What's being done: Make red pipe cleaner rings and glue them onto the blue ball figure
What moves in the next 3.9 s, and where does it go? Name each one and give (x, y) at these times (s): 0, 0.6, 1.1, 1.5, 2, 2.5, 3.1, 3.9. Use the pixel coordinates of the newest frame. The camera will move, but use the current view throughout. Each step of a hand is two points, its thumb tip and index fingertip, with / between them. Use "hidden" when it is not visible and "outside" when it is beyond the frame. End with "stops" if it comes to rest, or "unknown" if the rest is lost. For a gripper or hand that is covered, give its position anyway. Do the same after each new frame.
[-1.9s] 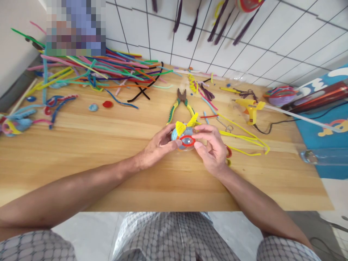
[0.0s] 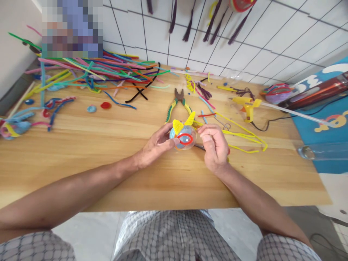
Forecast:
right hand: (204, 135)/(199, 137) (196, 139)/(194, 138) (197, 137)/(196, 138) (195, 139)/(197, 138) stops

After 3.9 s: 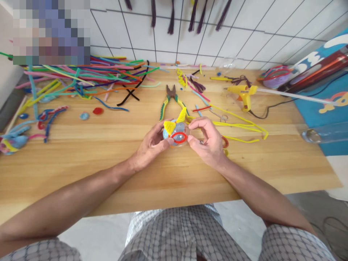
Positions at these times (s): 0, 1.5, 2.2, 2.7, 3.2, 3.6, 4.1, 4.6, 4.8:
right hand: (188, 137)/(190, 130) (185, 137)/(186, 131) (184, 139)/(179, 135) (186, 138)/(180, 134) (186, 137)/(181, 133) (186, 138)/(182, 131) (187, 135)/(184, 132) (203, 134)/(198, 142) (192, 134)/(189, 132)

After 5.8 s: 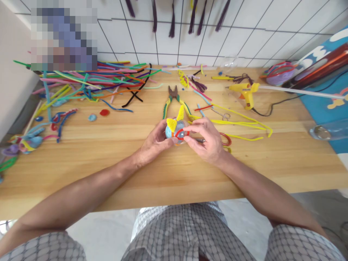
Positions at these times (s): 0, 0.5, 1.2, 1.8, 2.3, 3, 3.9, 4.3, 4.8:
right hand: (184, 137)/(183, 131) (185, 137)/(184, 129) (194, 136)/(190, 139) (189, 138)/(188, 133) (184, 144)/(179, 140) (185, 138)/(181, 130) stops

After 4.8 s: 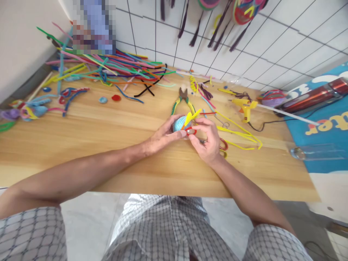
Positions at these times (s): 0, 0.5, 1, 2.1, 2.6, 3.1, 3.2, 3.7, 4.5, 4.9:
yellow hot glue gun: (245, 106) (245, 106) (245, 106) (245, 106) (245, 106) (253, 101) (254, 103) (225, 117) (218, 118) (219, 118)
right hand: (190, 135)/(192, 128) (190, 135)/(192, 128) (191, 135)/(191, 128) (189, 134)/(189, 128) (245, 116)/(254, 113) (247, 108)/(249, 111) (241, 113)/(248, 114) (222, 124)/(222, 118) (221, 123)/(224, 122) (221, 123)/(225, 123)

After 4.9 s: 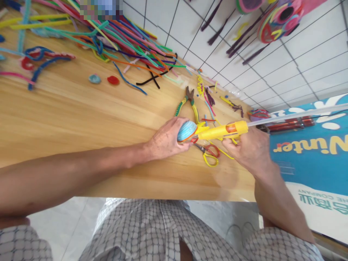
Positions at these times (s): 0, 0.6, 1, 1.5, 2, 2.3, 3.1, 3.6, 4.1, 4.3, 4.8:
blue ball figure with yellow ears: (188, 132) (188, 132) (187, 131) (184, 127) (184, 126) (183, 125) (184, 123) stops
red pipe cleaner ring: (194, 139) (194, 140) (194, 138) (192, 133) (192, 132) (191, 131) (190, 128) (188, 129) (189, 126) stops
yellow hot glue gun: (225, 131) (224, 131) (235, 133) (264, 122) (244, 125) stops
small metal tool with key ring: (218, 130) (218, 130) (218, 130) (218, 130) (218, 130) (218, 130) (218, 130) (222, 128) (243, 127) (234, 131) (232, 112)
left hand: (191, 141)/(191, 124) (191, 141)/(191, 124) (188, 142)/(191, 123) (189, 137)/(185, 116) (190, 137)/(184, 115) (191, 136)/(185, 115) (191, 133)/(183, 113) (189, 134)/(183, 115) (190, 131)/(182, 115) (190, 126)/(184, 114) (187, 126)/(184, 115)
right hand: (226, 136)/(229, 137) (225, 135)/(228, 136) (232, 138)/(232, 135) (253, 127)/(254, 128) (238, 131)/(242, 130) (213, 141)/(219, 132) (225, 134)/(220, 132) (220, 127)/(219, 129) (230, 136)/(233, 129) (222, 140)/(222, 135) (223, 118)/(225, 117)

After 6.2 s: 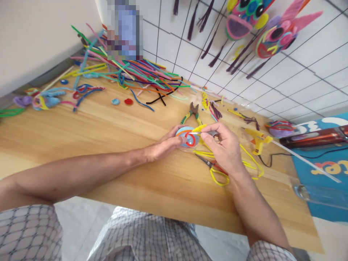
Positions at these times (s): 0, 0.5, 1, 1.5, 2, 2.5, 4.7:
left hand: (188, 139)/(190, 129) (187, 139)/(189, 128) (188, 140)/(190, 128) (188, 136)/(191, 128) (188, 143)/(190, 128) (191, 146)/(190, 129) unknown

